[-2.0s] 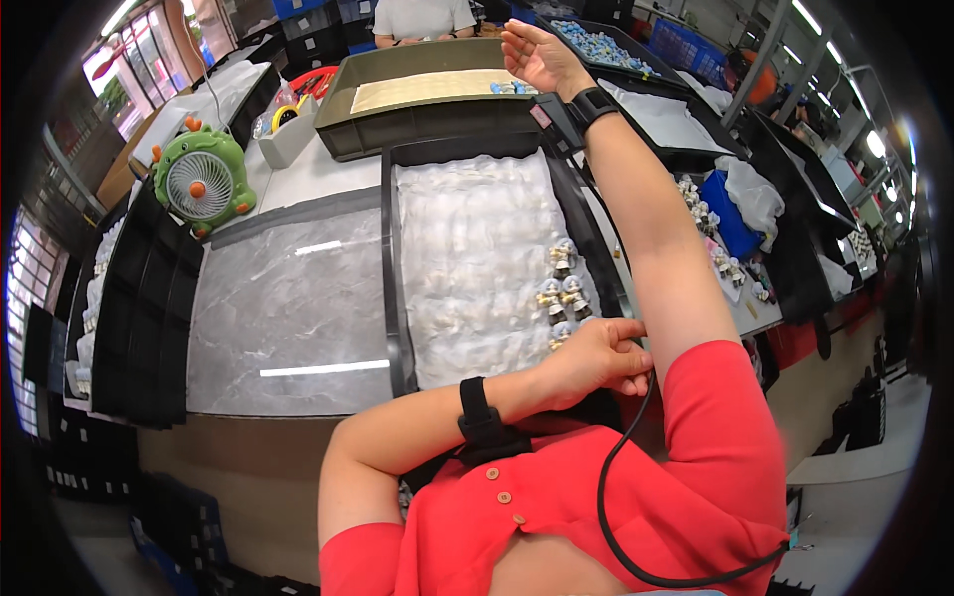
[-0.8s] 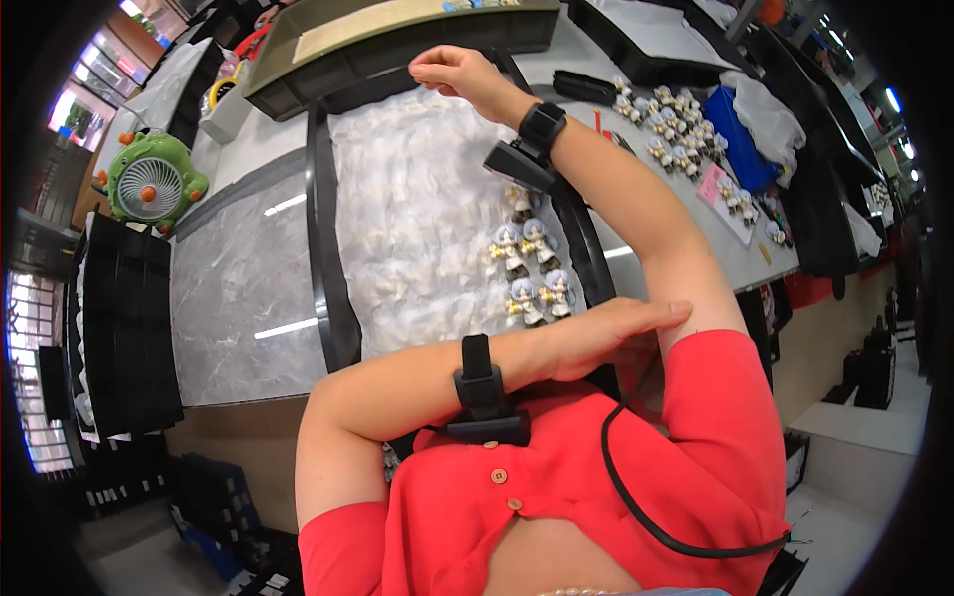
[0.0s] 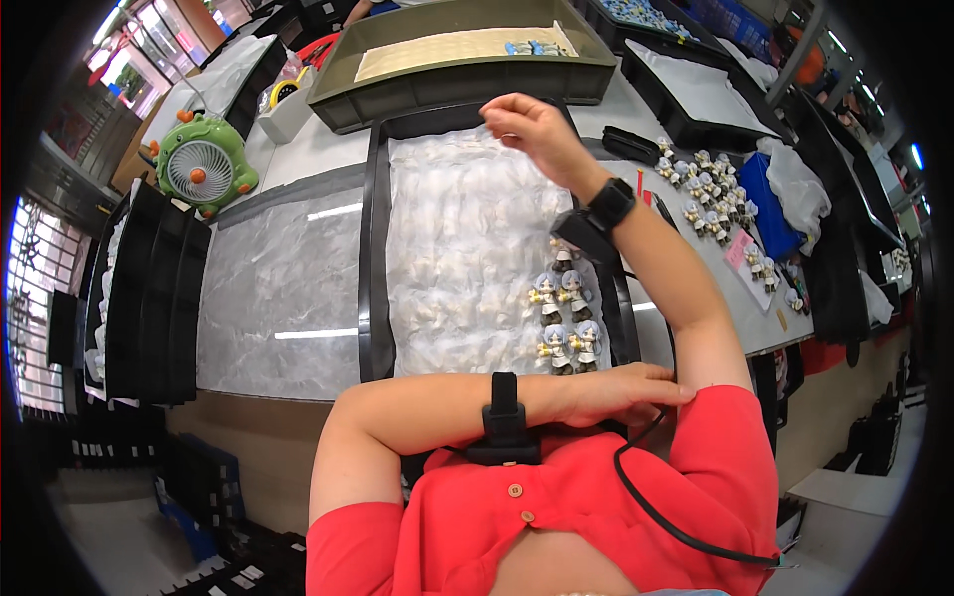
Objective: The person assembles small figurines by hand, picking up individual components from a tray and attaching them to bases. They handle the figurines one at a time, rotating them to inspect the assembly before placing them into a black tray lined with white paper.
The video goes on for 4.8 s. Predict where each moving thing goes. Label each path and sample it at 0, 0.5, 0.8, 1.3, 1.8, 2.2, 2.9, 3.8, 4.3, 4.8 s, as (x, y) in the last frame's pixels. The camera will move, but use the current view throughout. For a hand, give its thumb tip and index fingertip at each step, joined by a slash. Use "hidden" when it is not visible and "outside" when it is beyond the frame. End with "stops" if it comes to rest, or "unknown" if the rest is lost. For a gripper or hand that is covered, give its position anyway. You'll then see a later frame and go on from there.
black tray with smooth white paper liner: (857, 167) (857, 167) (857, 167) (857, 167) (862, 195) (829, 151) (497, 122) (273, 327) (272, 305) (272, 305)
left hand: (690, 389)/(687, 394) (627, 449)/(651, 392) (424, 367)/(429, 316) (393, 362)/(392, 339) (404, 358)/(398, 333) (394, 344)/(389, 326) (396, 378)/(333, 287) (219, 413)/(205, 408) (295, 574)/(312, 574) (404, 499)/(405, 479)
right hand: (491, 115)/(482, 114) (653, 169)/(644, 164) (621, 240)/(612, 223) (615, 225)/(608, 209) (860, 221)/(880, 207) (877, 192)/(873, 190) (769, 149)/(753, 74) (322, 342)/(314, 327) (414, 238)/(396, 240) (526, 274)/(518, 253)

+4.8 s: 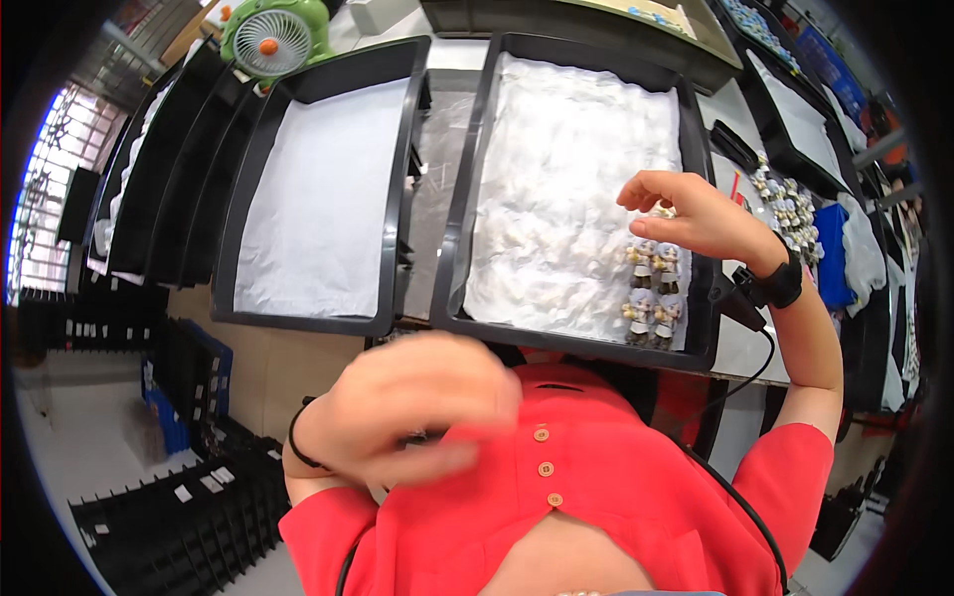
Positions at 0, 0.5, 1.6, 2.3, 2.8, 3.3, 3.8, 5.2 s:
small white-haired figurine: (641, 262) (640, 261) (503, 164) (496, 147) (501, 146) (504, 144) (515, 152) (508, 138)
small white-haired figurine: (666, 265) (663, 267) (529, 184) (528, 150) (534, 143) (540, 143) (543, 156) (542, 155)
left hand: (484, 445)/(499, 422) (492, 353)/(520, 324) (463, 183)/(469, 107) (521, 153)/(508, 120) (521, 152)/(516, 130) (523, 155)/(522, 127) (536, 165)/(530, 134) (427, 210)/(446, 139)
right hand: (636, 229)/(628, 207) (667, 278)/(636, 246) (516, 177)/(500, 141) (530, 189)/(516, 117) (535, 180)/(523, 107) (541, 182)/(529, 105) (537, 191)/(516, 117) (523, 182)/(513, 105)

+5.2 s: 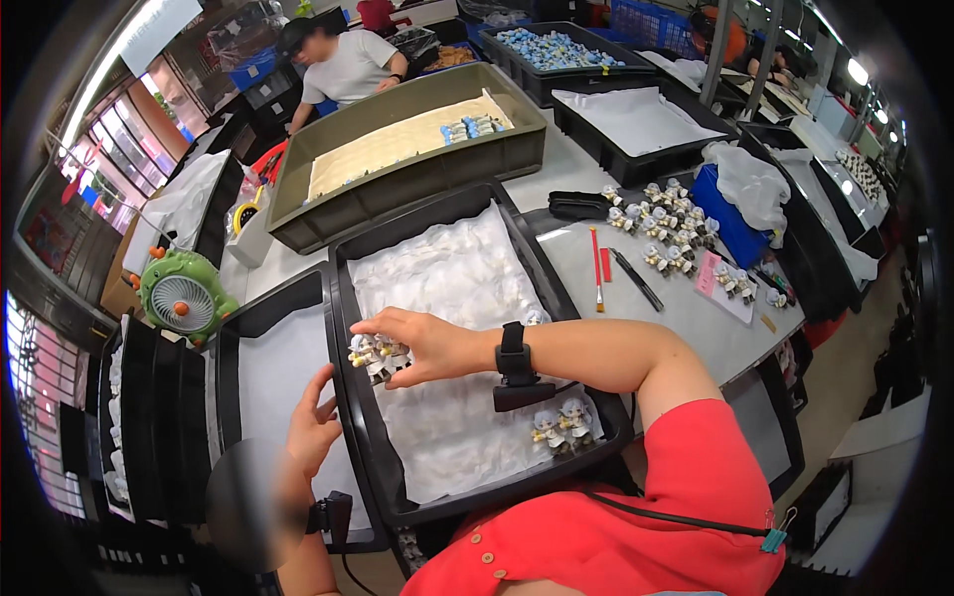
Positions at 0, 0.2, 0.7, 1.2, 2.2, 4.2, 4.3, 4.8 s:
small white-haired figurine: (365, 356) (357, 360) (307, 394) (302, 384) (299, 379) (295, 388) stops
small white-haired figurine: (394, 358) (385, 360) (388, 355) (423, 352) (433, 361) stops
left hand: (345, 430)/(333, 366) (342, 425)/(323, 367) (391, 375)/(367, 321) (389, 372)/(360, 325) (379, 360)/(379, 331) (353, 351)/(383, 330) stops
right hand: (395, 382)/(354, 329) (393, 378)/(351, 327) (403, 386)/(358, 332) (428, 380)/(392, 331) (400, 370)/(357, 322) (399, 383)/(358, 314) (399, 383)/(359, 315) (397, 382)/(360, 322)

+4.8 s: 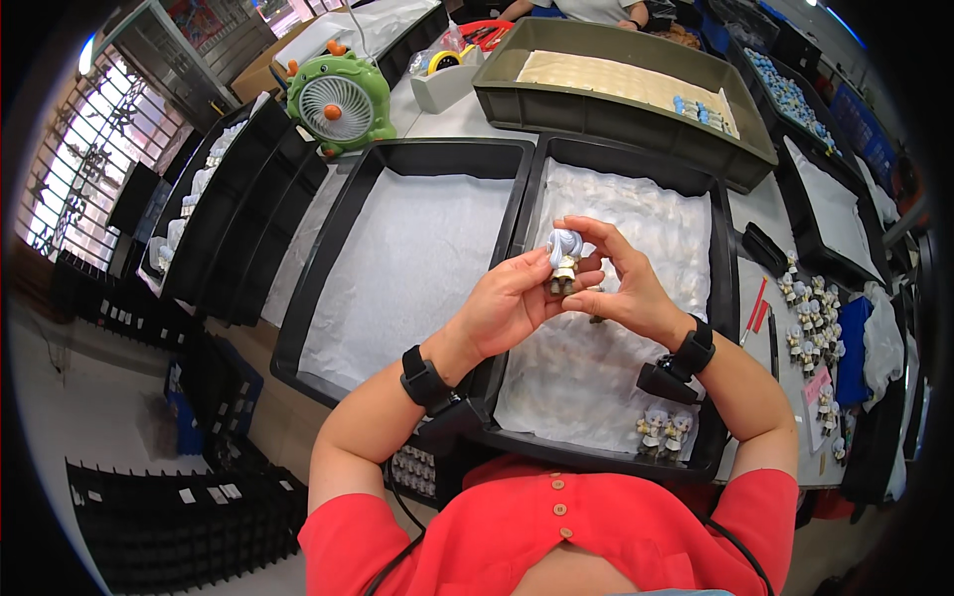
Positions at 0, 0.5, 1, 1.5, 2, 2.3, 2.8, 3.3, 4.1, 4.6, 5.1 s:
small white-haired figurine: (563, 259) (559, 259) (489, 182) (508, 191) stops
small white-haired figurine: (598, 304) (598, 304) (598, 304) (598, 304) (598, 304) (596, 300) (575, 252) (573, 253) (573, 254) (576, 256) (582, 273)
left hand: (547, 250)/(583, 246) (544, 251)/(572, 245) (498, 181)/(488, 179) (512, 193)/(497, 185) (514, 188)/(498, 178) (531, 189)/(521, 155) (544, 316)/(529, 236) (498, 316)/(500, 267) (454, 341)/(476, 285) (570, 254)/(565, 220) (560, 244)/(597, 256)
right hand: (570, 303)/(568, 224) (569, 298)/(566, 225) (583, 257)/(585, 210) (592, 253)/(589, 215) (590, 279)/(588, 240) (604, 328)/(583, 269) (580, 288)/(577, 208) (577, 289)/(575, 208) (576, 289)/(577, 207) (578, 290)/(584, 201) (562, 319)/(595, 195)

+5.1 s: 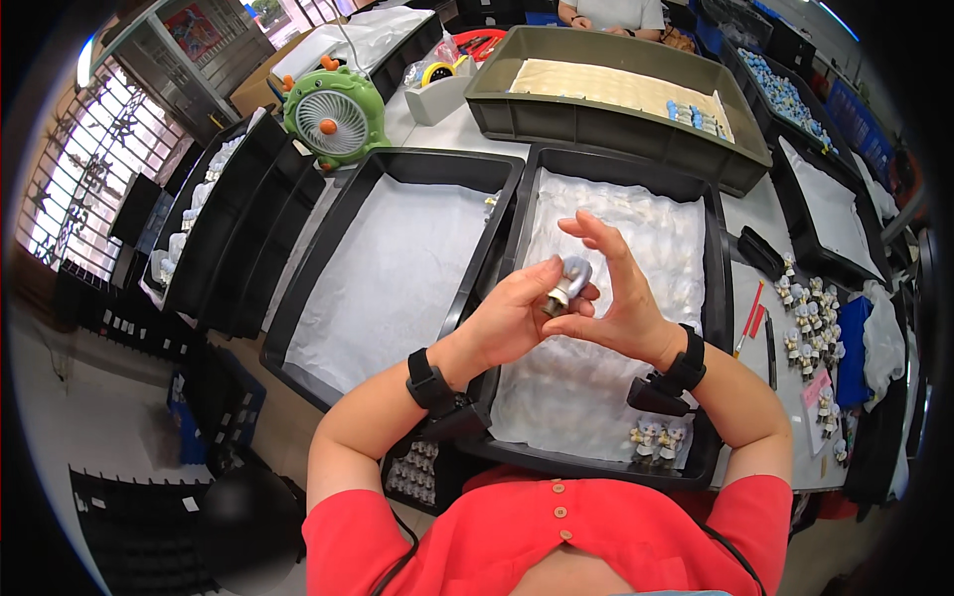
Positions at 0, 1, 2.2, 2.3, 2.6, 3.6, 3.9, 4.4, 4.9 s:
small white-haired figurine: (568, 285) (551, 267) (481, 204) stops
small white-haired figurine: (645, 440) (645, 440) (645, 440) (645, 440) (645, 440) (566, 290) (548, 267) stops
left hand: (548, 256)/(586, 266) (531, 241)/(570, 240) (475, 186)/(469, 175) (482, 178)/(474, 166) (608, 375)/(610, 364) (559, 289)/(555, 254) (540, 269)/(536, 232) (526, 273)/(536, 225) (525, 255)/(534, 223)
right hand: (551, 330)/(579, 207) (562, 304)/(564, 233) (591, 243)/(594, 209) (598, 231)/(604, 197) (628, 194)/(637, 168) (575, 252)/(570, 242) (561, 288)/(555, 242) (555, 307)/(555, 243) (557, 296)/(565, 250)

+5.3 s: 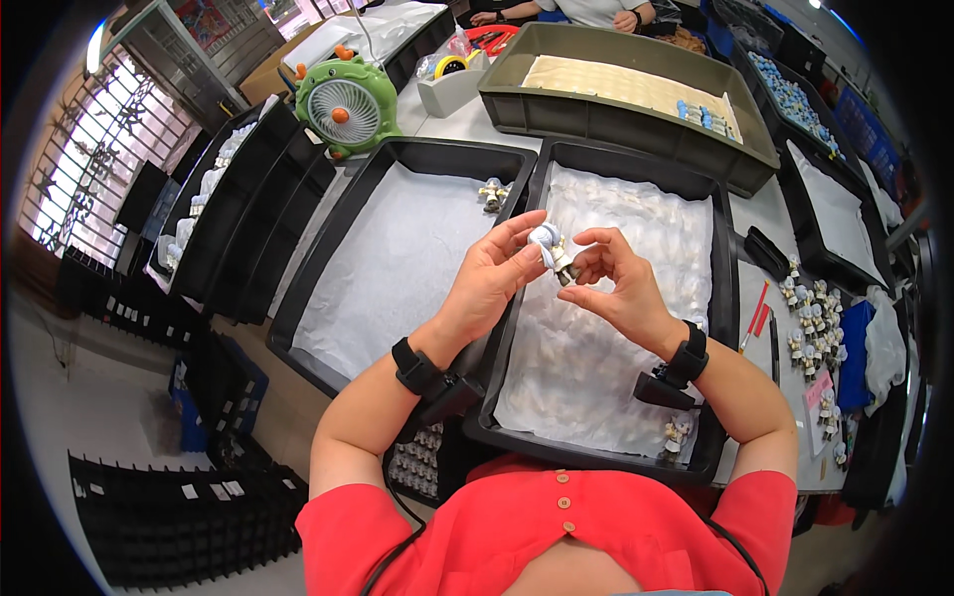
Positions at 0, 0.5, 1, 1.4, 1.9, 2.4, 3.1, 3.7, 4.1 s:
small white-haired figurine: (553, 252) (557, 241) (564, 253) (552, 279) (455, 187) (478, 189) (471, 194) (456, 202) (456, 202)
small white-haired figurine: (675, 435) (675, 435) (675, 435) (675, 435) (675, 435) (675, 435) (675, 435) (618, 323) (557, 278)
left hand: (537, 243)/(545, 214) (533, 240)/(541, 217) (552, 264)/(548, 218) (557, 270)/(552, 247) (460, 185)/(451, 178) (481, 185)/(475, 177) (551, 243)/(565, 219) (589, 303)/(607, 269) (562, 280)/(567, 238)
right hand: (565, 292)/(577, 243) (580, 273)/(580, 230) (579, 273)/(565, 232) (563, 299)/(554, 255) (569, 293)/(565, 242) (584, 273)/(584, 225) (684, 428)/(676, 403) (637, 323)/(621, 290) (577, 276)/(563, 240)

